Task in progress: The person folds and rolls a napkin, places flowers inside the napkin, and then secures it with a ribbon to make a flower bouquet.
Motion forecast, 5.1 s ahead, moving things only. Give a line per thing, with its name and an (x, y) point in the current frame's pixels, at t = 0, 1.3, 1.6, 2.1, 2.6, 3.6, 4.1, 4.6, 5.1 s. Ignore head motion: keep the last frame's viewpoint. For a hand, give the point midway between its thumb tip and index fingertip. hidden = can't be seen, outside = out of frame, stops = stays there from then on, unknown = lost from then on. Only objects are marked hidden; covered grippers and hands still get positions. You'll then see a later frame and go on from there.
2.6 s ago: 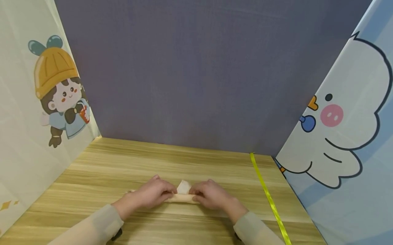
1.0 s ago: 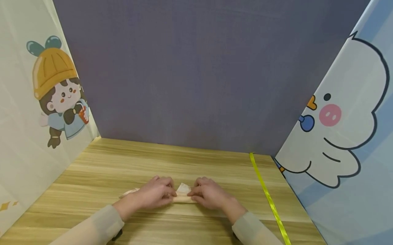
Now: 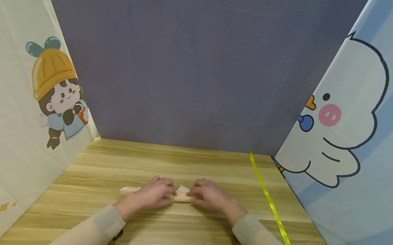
left hand: (175, 201) (177, 198) (176, 198) (176, 198) (181, 199) (190, 201) (190, 204) stops
right hand: (191, 201) (190, 199) (190, 200) (190, 201) (191, 202) (190, 209) (192, 213) (193, 214) (203, 205)

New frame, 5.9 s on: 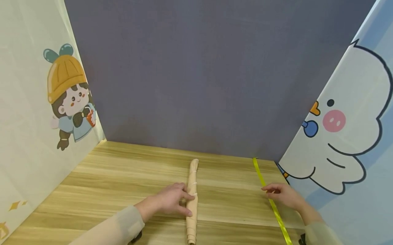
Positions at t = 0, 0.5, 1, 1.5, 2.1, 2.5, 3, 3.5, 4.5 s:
yellow satin ribbon: (272, 202) (272, 202) (272, 202) (268, 199) (245, 177) (233, 173) (214, 166) (209, 165) (203, 165)
left hand: (195, 210) (195, 210) (195, 210) (195, 209) (195, 209) (196, 202) (208, 181) (209, 175) (200, 168)
right hand: (267, 194) (277, 200) (275, 204) (271, 199) (247, 180) (235, 173) (218, 167) (212, 165) (210, 169)

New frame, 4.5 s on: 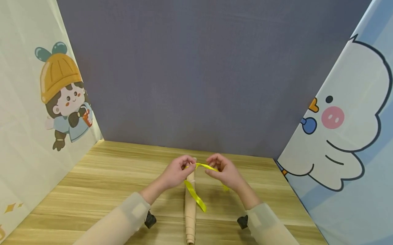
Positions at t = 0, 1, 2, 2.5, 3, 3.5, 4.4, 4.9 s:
yellow satin ribbon: (200, 165) (197, 170) (195, 164) (194, 157) (193, 156) (197, 160) (188, 166) (189, 170)
left hand: (198, 167) (185, 171) (180, 164) (182, 156) (183, 155) (184, 160) (188, 171) (190, 176)
right hand: (208, 168) (214, 173) (215, 169) (211, 161) (206, 157) (205, 162) (200, 172) (198, 176)

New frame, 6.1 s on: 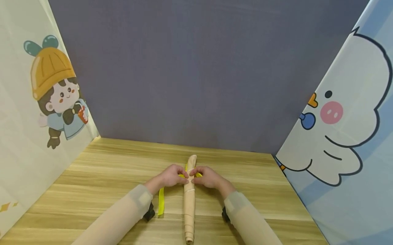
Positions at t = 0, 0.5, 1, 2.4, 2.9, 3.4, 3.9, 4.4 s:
yellow satin ribbon: (186, 170) (185, 173) (185, 174) (184, 178) (184, 180) (184, 183) stops
left hand: (189, 182) (189, 186) (187, 188) (188, 194) (188, 199) (187, 203) (187, 203) (186, 208)
right hand: (192, 180) (191, 183) (193, 185) (192, 194) (193, 200) (193, 206) stops

